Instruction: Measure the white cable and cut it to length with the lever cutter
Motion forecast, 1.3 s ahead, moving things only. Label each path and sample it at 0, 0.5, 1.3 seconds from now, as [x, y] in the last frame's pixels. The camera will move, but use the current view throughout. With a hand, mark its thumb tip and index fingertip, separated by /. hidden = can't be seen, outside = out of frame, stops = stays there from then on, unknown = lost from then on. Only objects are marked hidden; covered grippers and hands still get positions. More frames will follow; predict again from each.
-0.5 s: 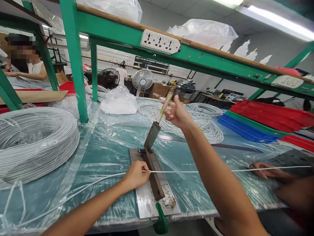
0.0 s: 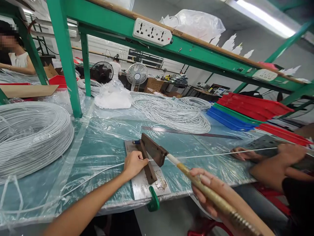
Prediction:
white cable strand: [150, 160] [149, 160] [137, 155]
cutter lever with brass handle: [181, 167] [181, 179] [179, 185]
left hand: [147, 159]/[141, 163] [147, 159]/[141, 163] [144, 153]/[137, 158]
right hand: [197, 174]/[187, 173] [175, 189]/[171, 187] [177, 198]/[170, 186]

